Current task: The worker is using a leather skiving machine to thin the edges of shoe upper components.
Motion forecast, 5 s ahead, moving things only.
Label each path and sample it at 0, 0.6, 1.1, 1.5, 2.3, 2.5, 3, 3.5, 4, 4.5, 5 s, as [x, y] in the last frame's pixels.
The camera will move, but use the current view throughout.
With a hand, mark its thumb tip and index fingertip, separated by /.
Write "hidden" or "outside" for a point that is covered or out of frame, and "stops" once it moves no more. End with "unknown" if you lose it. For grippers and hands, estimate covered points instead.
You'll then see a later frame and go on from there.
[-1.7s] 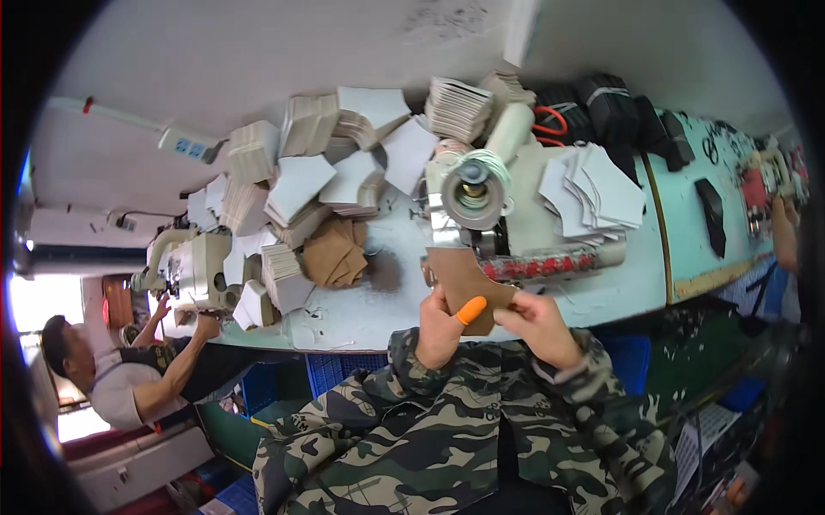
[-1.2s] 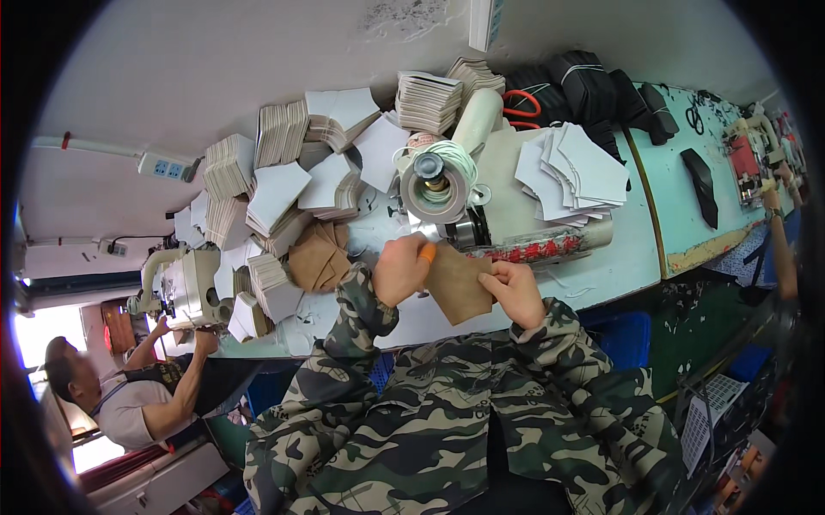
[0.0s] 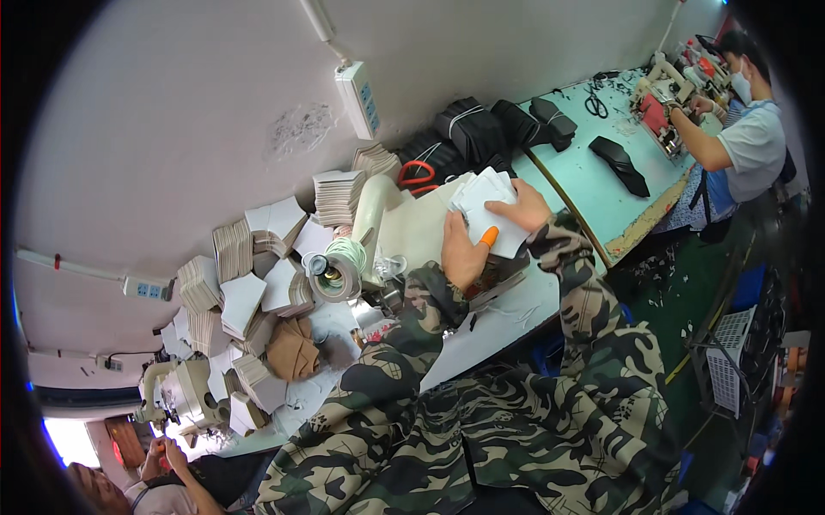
stack of brown and white leather pieces: [490, 212] [484, 237] [528, 202] [471, 222] [473, 217] [460, 275] [361, 377] stops
brown and white leather piece: hidden hidden hidden hidden hidden hidden hidden hidden [403, 347] [452, 256] [470, 241]
left hand: [491, 232]/[459, 210] [485, 253]/[448, 226] [503, 229]/[467, 211] [458, 260]/[428, 219] [435, 227]/[429, 221] [436, 288]/[423, 274] [356, 363]/[359, 349] [362, 362]/[359, 346] [378, 325]/[378, 320] [357, 309]/[352, 312] [356, 364]/[349, 351]
right hand: [488, 206]/[510, 188] [488, 222]/[495, 205] [522, 202]/[519, 180] [482, 252]/[460, 209] [489, 229]/[476, 207] [483, 319]/[459, 289] [463, 328]/[463, 317] [441, 351]/[443, 346] [418, 343]/[417, 343] [480, 278]/[467, 255] [419, 369]/[415, 353]

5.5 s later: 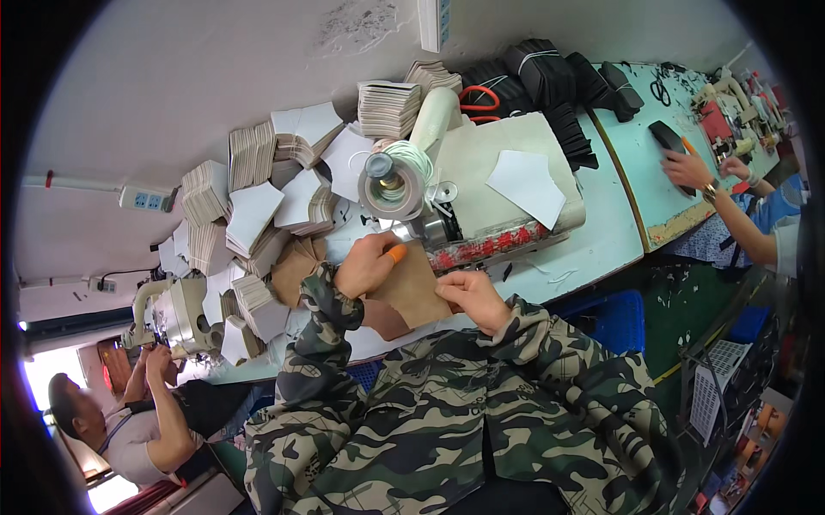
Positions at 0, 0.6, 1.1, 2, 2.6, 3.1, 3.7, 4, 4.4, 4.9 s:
brown and white leather piece: [412, 286] [533, 189] [533, 189] hidden hidden hidden hidden hidden hidden hidden
brown and white leather piece: hidden hidden [418, 296] [533, 189] [533, 189] [533, 189] hidden hidden hidden hidden
brown and white leather piece: hidden hidden hidden [380, 313] [418, 309] [430, 277] [524, 188] hidden hidden hidden
brown and white leather piece: hidden hidden hidden hidden hidden [404, 310] [413, 284] [516, 180] [532, 183] [532, 183]
left hand: [403, 248]/[401, 246] [372, 296]/[363, 286] [404, 261]/[402, 260] [379, 294]/[378, 285] [405, 278]/[408, 280] [408, 242]/[401, 249] [405, 247]/[402, 251] [381, 243]/[379, 240] [390, 317]/[376, 294] [409, 281]/[413, 283]
right hand: [439, 290]/[435, 292] [471, 296]/[468, 270] [447, 299]/[442, 296] [455, 315]/[451, 291] [445, 311]/[438, 311] [458, 286]/[448, 285] [469, 296]/[463, 281] [537, 228]/[535, 202] [462, 310]/[460, 282] [429, 319]/[420, 314]

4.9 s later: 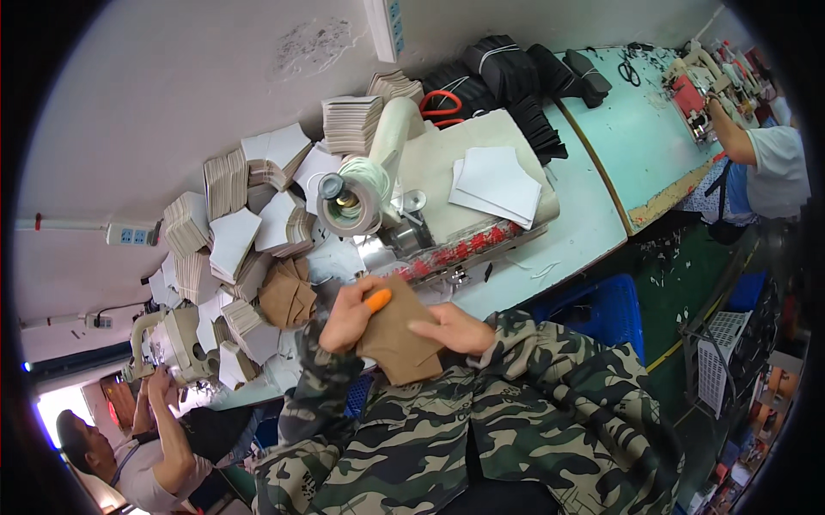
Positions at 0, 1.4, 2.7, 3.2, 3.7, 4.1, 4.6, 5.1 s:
small bunch of brown leather pieces: [400, 332] [397, 336] [374, 317] [378, 325] [385, 311] [396, 325] [373, 312] [393, 316]
brown and white leather piece: hidden hidden hidden [413, 281] [443, 256] [503, 168] hidden hidden
brown and white leather piece: hidden hidden hidden hidden hidden hidden [439, 256] [506, 166]
left hand: [388, 292]/[392, 294] [397, 275]/[400, 277] [377, 258]/[378, 261] [390, 254]/[391, 248] [390, 251]/[381, 252] [390, 278]/[388, 281] [391, 251]/[391, 256] [383, 268]/[383, 272]
right hand: [411, 328]/[402, 324] [425, 285]/[420, 284] [435, 302]/[424, 305] [458, 271]/[448, 262] [467, 263]/[460, 253] [441, 299]/[442, 288] [464, 269]/[456, 254] [425, 312]/[422, 314]

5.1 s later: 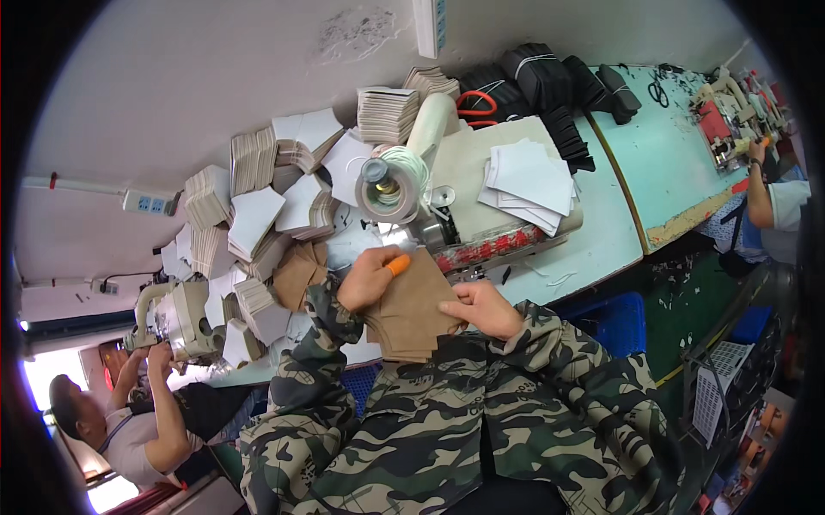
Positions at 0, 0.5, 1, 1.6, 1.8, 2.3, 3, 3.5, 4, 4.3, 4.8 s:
small bunch of brown leather pieces: [410, 309] [407, 319] [399, 319] [403, 316] [417, 324] [403, 317] [427, 335] [406, 317] [401, 307] [430, 297] [446, 267]
brown and white leather piece: [420, 294] [499, 209] [533, 175] hidden hidden hidden hidden hidden hidden hidden hidden
brown and white leather piece: hidden hidden [419, 286] [441, 270] [526, 170] [540, 177] hidden hidden hidden hidden hidden
brown and white leather piece: hidden hidden hidden hidden hidden [420, 291] [538, 176] [538, 176] hidden hidden hidden
brown and white leather piece: hidden hidden hidden hidden hidden hidden hidden [423, 294] [520, 173] [539, 175] [539, 175]
left hand: [406, 261]/[404, 265] [420, 260]/[419, 261] [405, 255]/[403, 255] [412, 242]/[406, 241] [425, 265]/[422, 268] [407, 255]/[403, 254] [440, 299]/[436, 299] [407, 259]/[404, 268] [408, 259]/[404, 262] [417, 269]/[421, 263] [417, 240]/[409, 243]
right hand: [442, 308]/[439, 310] [524, 228]/[517, 211] [444, 299]/[441, 302] [464, 289]/[468, 270] [539, 214]/[539, 189] [445, 298]/[440, 298] [504, 258]/[511, 237] [446, 295]/[447, 295] [534, 218]/[529, 193] [450, 305]/[452, 298] [467, 284]/[461, 275]

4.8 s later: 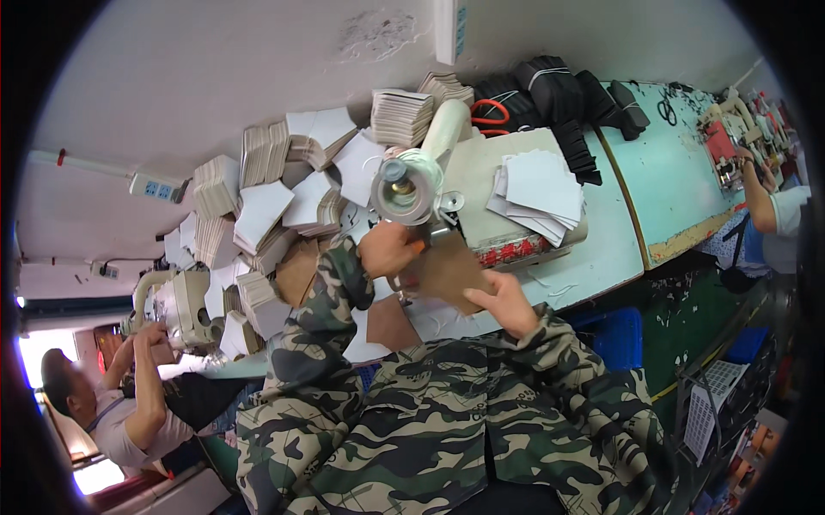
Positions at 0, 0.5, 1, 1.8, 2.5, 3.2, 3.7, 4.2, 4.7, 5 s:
stack of brown and white leather pieces: [391, 324] [391, 324] [377, 344] [389, 324] [429, 339] [426, 344] [396, 317] [422, 344] [418, 328] [385, 315]
small bunch of brown leather pieces: [447, 270] [541, 183] [541, 183] [541, 183] hidden hidden hidden hidden hidden hidden
brown and white leather piece: hidden hidden hidden [412, 294] [545, 180] [545, 180] [545, 180] hidden hidden hidden
brown and white leather piece: hidden hidden hidden hidden hidden [436, 328] [419, 287] [545, 179] stops
brown and white leather piece: hidden hidden hidden hidden hidden hidden hidden hidden [439, 308] [412, 288]
left hand: [420, 243]/[411, 246] [387, 314]/[374, 301] [373, 295]/[374, 302] [402, 263]/[400, 258] [443, 287]/[437, 288] [424, 295]/[428, 298] [409, 248]/[409, 252] [431, 301]/[428, 305] [423, 271]/[427, 274] [397, 258]/[397, 259]
right hand: [467, 288]/[462, 279] [472, 298]/[471, 271] [436, 318]/[427, 317] [441, 301]/[438, 303] [540, 230]/[545, 207] [442, 292]/[440, 283] [450, 294]/[442, 294] [487, 274]/[491, 249] [451, 263]/[451, 258] [453, 296]/[447, 300]

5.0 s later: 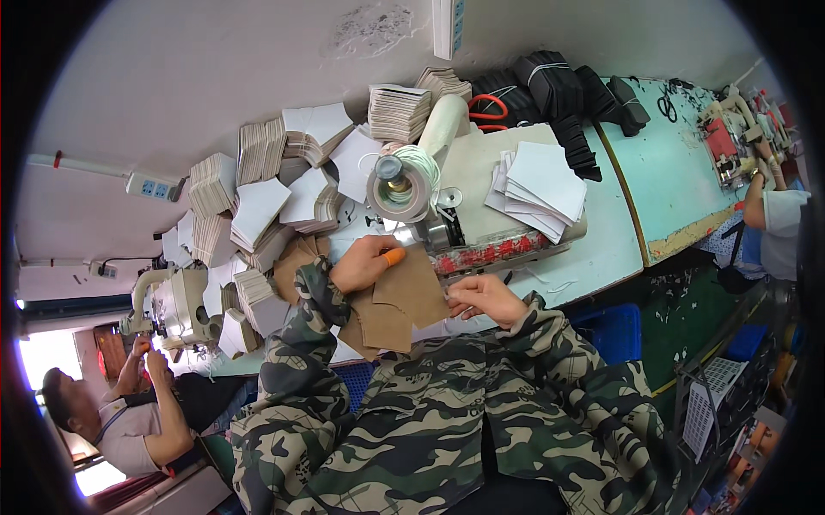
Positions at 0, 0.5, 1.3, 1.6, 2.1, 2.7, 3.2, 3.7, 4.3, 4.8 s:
stack of brown and white leather pieces: [387, 312] [392, 307] [430, 328] [428, 332] [417, 316] [402, 314] [397, 307] [406, 317] [430, 305] [410, 300]
brown and white leather piece: [412, 285] [549, 177] hidden hidden hidden hidden hidden hidden hidden hidden
brown and white leather piece: hidden hidden hidden hidden [428, 294] [441, 277] [552, 178] hidden hidden hidden
brown and white leather piece: hidden hidden hidden hidden hidden hidden [417, 289] [538, 170] [551, 178] [551, 178]
left hand: [398, 253]/[398, 254] [398, 247]/[398, 247] [434, 289]/[432, 279] [435, 290]/[433, 278] [412, 268]/[408, 274] [417, 244]/[405, 253] [398, 256]/[397, 265] [422, 269]/[419, 270] [424, 269]/[430, 259] [409, 248]/[404, 251]
right hand: [454, 292]/[447, 297] [466, 291]/[456, 293] [454, 300]/[447, 283] [453, 297]/[446, 280] [452, 290]/[456, 283] [490, 270]/[480, 261] [445, 306]/[438, 308] [565, 207]/[573, 179] [454, 283]/[447, 280] [452, 293]/[444, 293]

